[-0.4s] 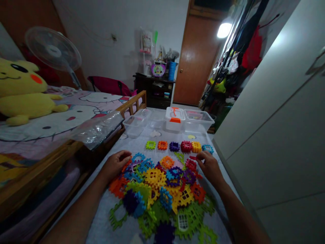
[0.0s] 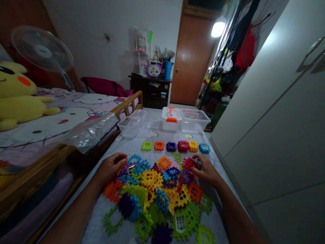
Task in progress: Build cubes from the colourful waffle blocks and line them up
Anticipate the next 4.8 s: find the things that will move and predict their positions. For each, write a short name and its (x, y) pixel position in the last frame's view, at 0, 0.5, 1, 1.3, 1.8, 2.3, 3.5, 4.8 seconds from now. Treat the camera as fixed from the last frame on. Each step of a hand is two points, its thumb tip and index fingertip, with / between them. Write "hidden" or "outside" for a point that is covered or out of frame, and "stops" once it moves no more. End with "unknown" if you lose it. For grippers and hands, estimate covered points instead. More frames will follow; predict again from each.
red waffle block: (188, 165) (188, 164) (187, 164) (188, 163) (186, 143) (183, 145) stops
second red waffle block: (189, 163) (189, 162) (188, 162) (188, 161) (186, 141) (183, 143) stops
right hand: (193, 168)/(192, 161) (192, 168)/(189, 158) (189, 168)/(187, 158) (188, 168)/(187, 157) (188, 148)/(186, 137) (186, 150)/(183, 136) (187, 178)/(188, 173) (180, 174)/(176, 174)

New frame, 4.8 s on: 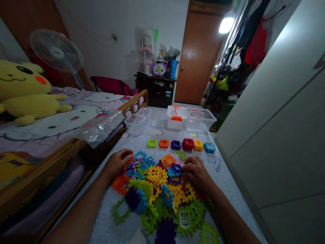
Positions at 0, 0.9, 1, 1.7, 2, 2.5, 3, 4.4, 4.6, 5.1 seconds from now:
solid dark purple waffle block: (167, 231) (167, 231) (167, 231) (167, 231) (167, 231) (166, 235) (168, 211) (163, 167) stops
right hand: (184, 171)/(181, 171) (183, 171)/(181, 166) (179, 178)/(177, 174) (179, 175)/(176, 174) (180, 190)/(178, 184) outside/(166, 232) (168, 223)/(167, 217) (168, 162)/(167, 165) (176, 155)/(173, 155) (179, 160)/(176, 159)

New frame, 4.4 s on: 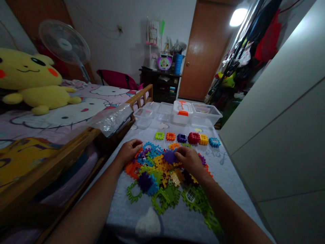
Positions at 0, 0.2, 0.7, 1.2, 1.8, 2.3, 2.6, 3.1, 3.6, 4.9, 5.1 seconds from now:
light blue waffle block: hidden hidden hidden hidden hidden (197, 161) (197, 163) (198, 166) (199, 165) (215, 141) (215, 140)
solid light blue waffle block: (181, 156) (181, 156) (181, 156) (181, 156) (181, 156) (181, 156) (181, 156) (178, 153) (198, 163) (215, 138) (215, 138)
solid dark purple waffle block: (171, 157) (170, 158) (170, 158) (171, 159) (172, 163) (178, 167) stops
right hand: (176, 152)/(175, 155) (183, 147)/(180, 146) (185, 152)/(183, 150) (176, 155)/(173, 147) (174, 159)/(173, 154) (199, 158)/(198, 156) (193, 156)/(191, 154) (183, 158)/(179, 150) (204, 173)/(196, 160) (218, 145)/(213, 137) (218, 147)/(212, 135)

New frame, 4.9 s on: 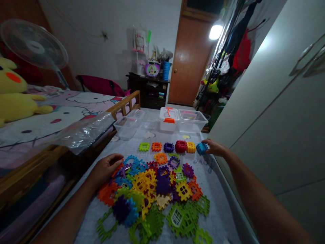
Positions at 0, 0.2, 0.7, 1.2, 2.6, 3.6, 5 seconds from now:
solid dark purple waffle block: (163, 184) (163, 184) (163, 184) (163, 184) (163, 184) (163, 184) (166, 169)
right hand: (206, 152)/(201, 144) (206, 154)/(200, 142) (203, 151)/(204, 136) (190, 154)/(185, 140) (192, 166)/(189, 156) (178, 176)/(176, 164) (168, 176)/(164, 163)

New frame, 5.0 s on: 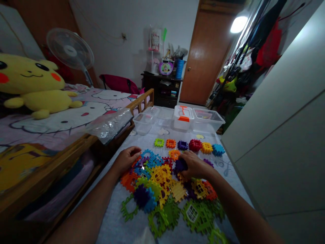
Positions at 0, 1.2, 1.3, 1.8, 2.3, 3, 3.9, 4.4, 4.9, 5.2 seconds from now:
solid dark purple waffle block: (181, 166) (180, 144) (180, 143) (182, 143) stops
second yellow window waffle block: hidden (184, 174) (184, 174) (184, 174) (182, 172) (187, 166) (184, 170) (183, 172) (203, 175) (205, 177)
right hand: (183, 173)/(179, 160) (182, 149)/(181, 144) (182, 149)/(181, 143) (184, 152)/(181, 143) (185, 178)/(181, 168) (188, 165)/(185, 160) (186, 170)/(184, 167) (185, 181)/(181, 169) (207, 182)/(196, 165) (214, 191)/(198, 173)

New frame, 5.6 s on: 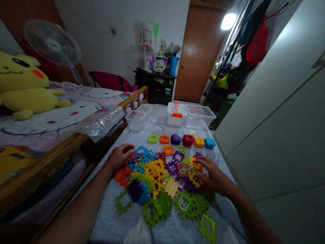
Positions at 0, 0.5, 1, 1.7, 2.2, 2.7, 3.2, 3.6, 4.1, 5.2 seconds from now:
yellow window waffle block: (196, 178) (194, 173) (189, 174) (191, 170) (194, 163) (194, 162) (200, 139) stops
second yellow window waffle block: (196, 163) (194, 162) (194, 162) (193, 162) (194, 164) (194, 163) (200, 140) stops
right hand: (200, 176)/(192, 163) (200, 175)/(194, 174) (190, 182)/(187, 169) (193, 176)/(191, 165) (198, 169)/(193, 159) (197, 167)/(193, 158) (203, 143)/(200, 135) (203, 143)/(201, 133) (199, 163)/(199, 156) (189, 192)/(187, 182)

